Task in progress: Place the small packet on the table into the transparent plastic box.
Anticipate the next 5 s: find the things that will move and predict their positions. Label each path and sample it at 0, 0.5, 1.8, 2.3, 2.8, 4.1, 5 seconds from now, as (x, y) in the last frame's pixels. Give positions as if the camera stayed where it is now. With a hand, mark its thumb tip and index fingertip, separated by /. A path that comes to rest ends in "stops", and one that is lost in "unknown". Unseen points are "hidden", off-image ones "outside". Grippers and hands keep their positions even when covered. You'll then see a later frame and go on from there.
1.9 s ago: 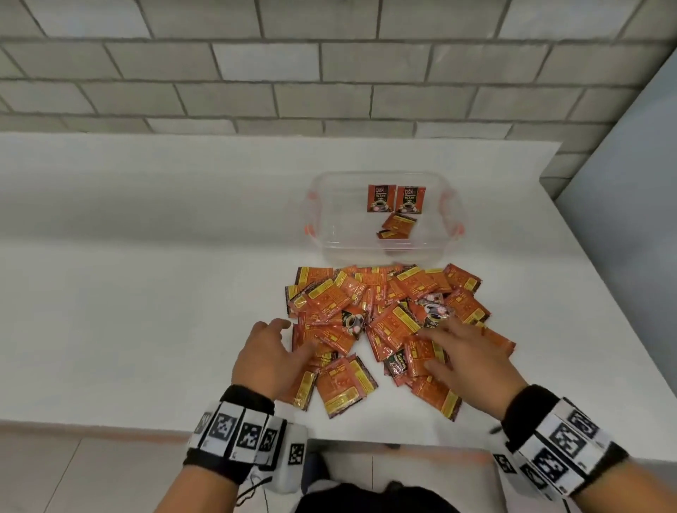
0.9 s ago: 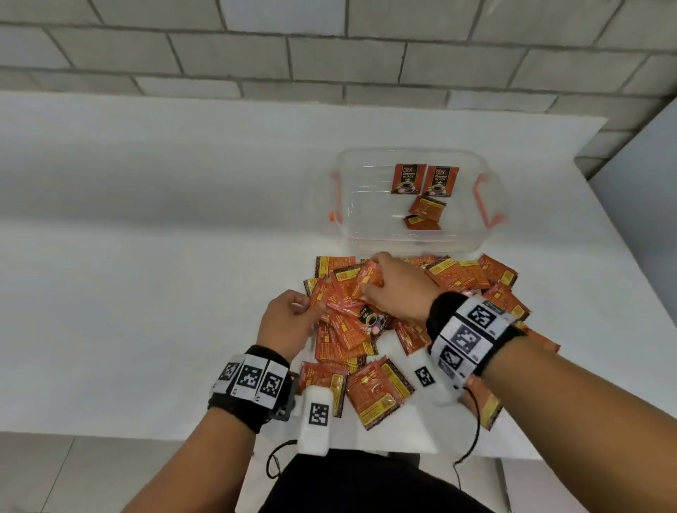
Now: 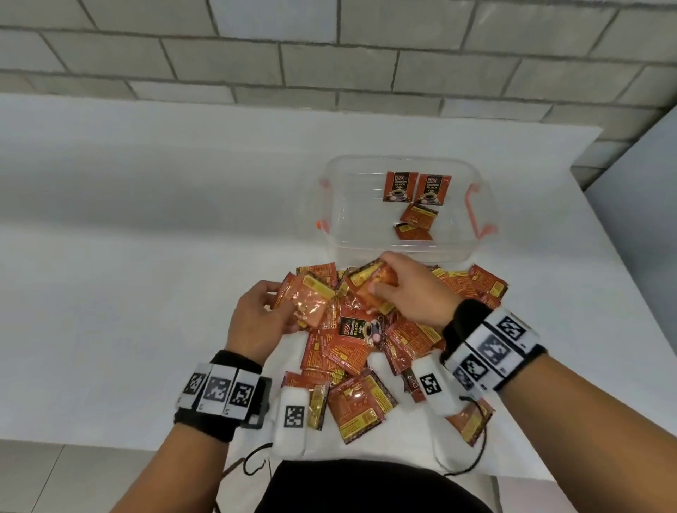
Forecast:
bunch of orange coffee packets: (306, 297) (314, 301) (370, 204) (360, 226) stops
bunch of orange coffee packets: (371, 280) (353, 293) (406, 216) (403, 228) stops
bunch of orange coffee packets: hidden hidden hidden (345, 326) (340, 322) (334, 287) (341, 270)
bunch of orange coffee packets: hidden hidden hidden (415, 320) (406, 327) (385, 287) (394, 269)
left hand: (297, 296)/(290, 289) (307, 302)/(295, 286) (359, 196)/(357, 199) (320, 263)/(318, 265) (342, 331)/(322, 313) (338, 303)/(334, 274) (331, 274)/(329, 256)
right hand: (367, 285)/(367, 276) (363, 336)/(358, 296) (408, 214)/(415, 207) (435, 258)/(434, 246) (401, 330)/(404, 294) (380, 299)/(382, 258) (402, 272)/(395, 258)

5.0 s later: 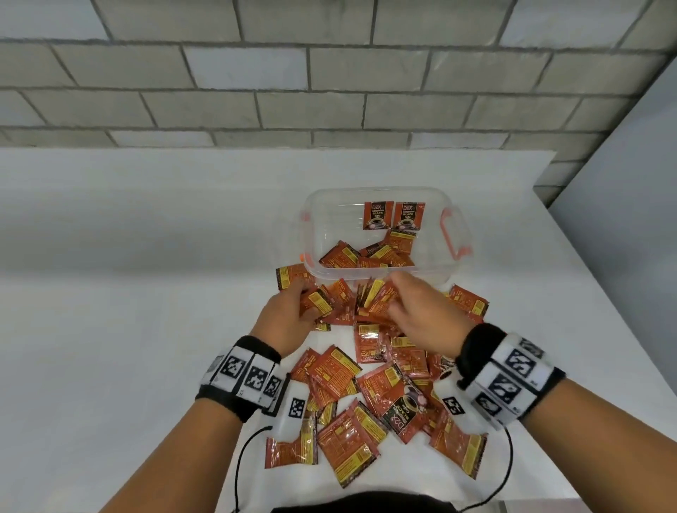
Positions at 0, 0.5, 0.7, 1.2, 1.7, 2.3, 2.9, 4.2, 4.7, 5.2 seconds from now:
bunch of orange coffee packets: (327, 301) (350, 227) (354, 245) (346, 249) stops
bunch of orange coffee packets: (377, 298) (393, 244) (392, 247) (383, 254) stops
bunch of orange coffee packets: (292, 276) (292, 276) (292, 276) (292, 276) (292, 290) (279, 304) (314, 316) (337, 331) (340, 320) (301, 289)
bunch of orange coffee packets: hidden hidden hidden (480, 338) (468, 339) (455, 340) (450, 354) (513, 353) (518, 361) (524, 310)
left hand: (317, 306)/(314, 288) (349, 222)/(339, 222) (347, 240)/(343, 243) (266, 278)/(265, 274) (285, 292)/(265, 288) (291, 306)/(261, 291) (315, 324)/(300, 292) (346, 340)/(330, 305) (344, 327)/(332, 307) (307, 288)/(299, 271)
right hand: (385, 300)/(378, 286) (401, 238)/(401, 240) (398, 247)/(405, 246) (449, 289)/(445, 288) (413, 309)/(431, 300) (451, 348)/(450, 315) (439, 368)/(435, 333) (499, 363)/(509, 354) (504, 371)/(510, 359) (531, 314)/(515, 303)

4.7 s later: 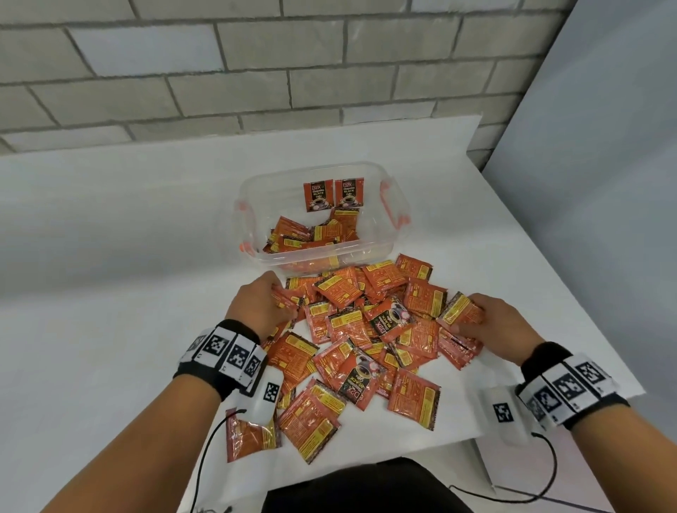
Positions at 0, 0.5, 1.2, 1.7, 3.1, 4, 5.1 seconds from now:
bunch of orange coffee packets: (284, 304) (231, 279) (291, 238) (288, 235) (288, 235) (288, 235) hidden
bunch of orange coffee packets: (459, 315) (455, 267) (328, 231) stops
bunch of orange coffee packets: hidden hidden hidden (290, 357) (289, 351) (333, 324) (277, 215)
bunch of orange coffee packets: hidden hidden hidden (344, 365) (354, 374) (407, 324) (386, 215)
left hand: (295, 310)/(280, 292) (244, 276)/(233, 261) (308, 217)/(277, 205) (229, 271)/(226, 272) (302, 359)/(286, 331) (336, 346)/(324, 302) (285, 223)/(280, 210)
right hand: (449, 326)/(453, 315) (463, 269)/(448, 262) (327, 216)/(339, 223) (344, 285)/(347, 285) (362, 387)/(336, 355) (409, 339)/(399, 307) (395, 221)/(385, 214)

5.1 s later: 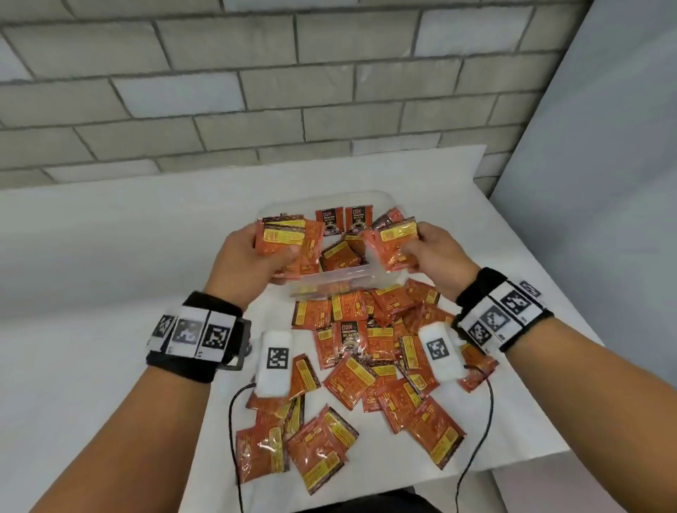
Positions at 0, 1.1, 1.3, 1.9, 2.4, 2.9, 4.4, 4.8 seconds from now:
bunch of orange coffee packets: (289, 242) (303, 258) stops
bunch of orange coffee packets: (392, 241) (340, 255) stops
bunch of orange coffee packets: (349, 338) (349, 338) (348, 335) (339, 315) (319, 318) (332, 357) (335, 342) (334, 337)
bunch of orange coffee packets: hidden (435, 323) (431, 319) (450, 312) (427, 340) (467, 353) (435, 347) (425, 343)
left hand: (297, 249)/(292, 237) (331, 315)/(324, 315) (351, 343)/(336, 322) (331, 325)/(324, 316) (304, 309)/(306, 296) (342, 386)/(336, 340) (341, 358)/(329, 321) (343, 356)/(330, 319)
right hand: (401, 247)/(391, 240) (441, 289)/(439, 283) (431, 320)/(433, 303) (451, 310)/(444, 294) (421, 352)/(424, 330) (461, 360)/(477, 353) (427, 368)/(429, 339) (416, 364)/(425, 341)

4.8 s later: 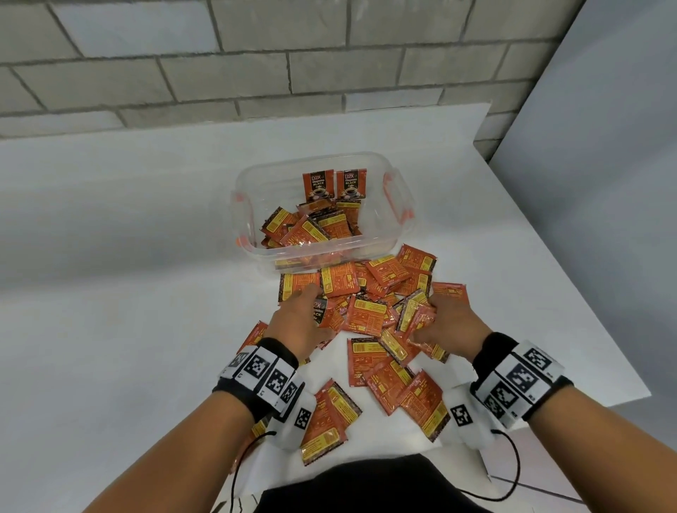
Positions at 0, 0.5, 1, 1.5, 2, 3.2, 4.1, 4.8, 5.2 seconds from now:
bunch of orange coffee packets: (325, 311) (276, 247) (297, 209) (290, 228) stops
bunch of orange coffee packets: (419, 317) (435, 250) (329, 187) (308, 204) stops
bunch of orange coffee packets: hidden (277, 348) (277, 348) (277, 348) (279, 353) (294, 310) (237, 358) (228, 350) (241, 361)
bunch of orange coffee packets: hidden (336, 301) (336, 301) (336, 301) (334, 309) (325, 295) (358, 358) (366, 288) (381, 352)
left hand: (334, 331)/(321, 292) (291, 257)/(277, 232) (311, 214)/(291, 195) (275, 192)/(271, 187) (283, 344)/(257, 321) (298, 312)/(278, 281) (245, 365)/(234, 339) (233, 353)/(232, 330) (245, 375)/(244, 341)
right hand: (409, 339)/(419, 314) (447, 271)/(435, 247) (321, 190)/(341, 185) (328, 173)/(337, 183) (336, 297)/(354, 290) (324, 298)/(331, 273) (365, 368)/(355, 334) (358, 302)/(356, 277) (386, 366)/(366, 326)

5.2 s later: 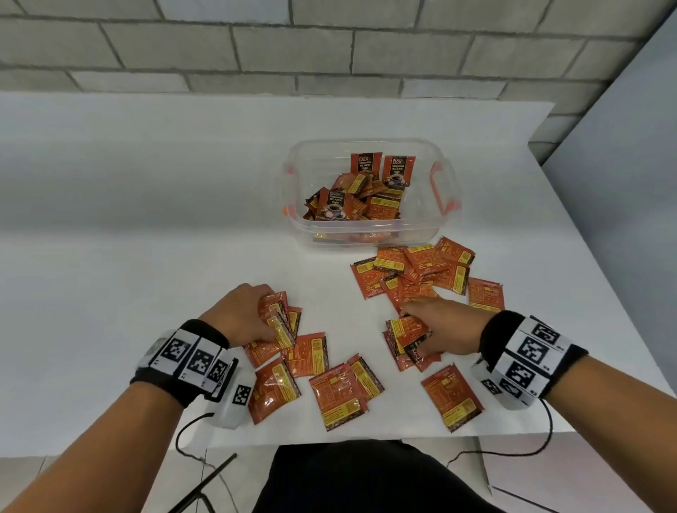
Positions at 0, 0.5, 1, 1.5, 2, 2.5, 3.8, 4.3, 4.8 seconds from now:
bunch of orange coffee packets: (275, 323) (257, 284) (325, 159) (325, 177) stops
bunch of orange coffee packets: (409, 336) (402, 314) (380, 177) (370, 207) stops
small stack of orange packets: (273, 389) (273, 389) (273, 389) (273, 389) (273, 389) (266, 349) (293, 318) (305, 315) (302, 300)
small stack of orange packets: (453, 397) (453, 397) (453, 397) (453, 397) (453, 397) (418, 360) (362, 344) (346, 352) (351, 359)
left hand: (276, 337)/(278, 306) (255, 292)/(249, 277) (321, 165)/(313, 155) (313, 164)/(313, 165) (282, 360)/(274, 340) (278, 343)/(265, 331) (294, 316)/(293, 288) (303, 328)/(293, 297) (305, 307)/(294, 295)
right hand: (413, 350)/(396, 310) (401, 324)/(391, 304) (373, 185)/(388, 175) (376, 195)/(379, 187) (420, 362)/(411, 338) (404, 352)/(396, 326) (370, 349)/(368, 337) (346, 365)/(324, 316) (352, 382)/(336, 333)

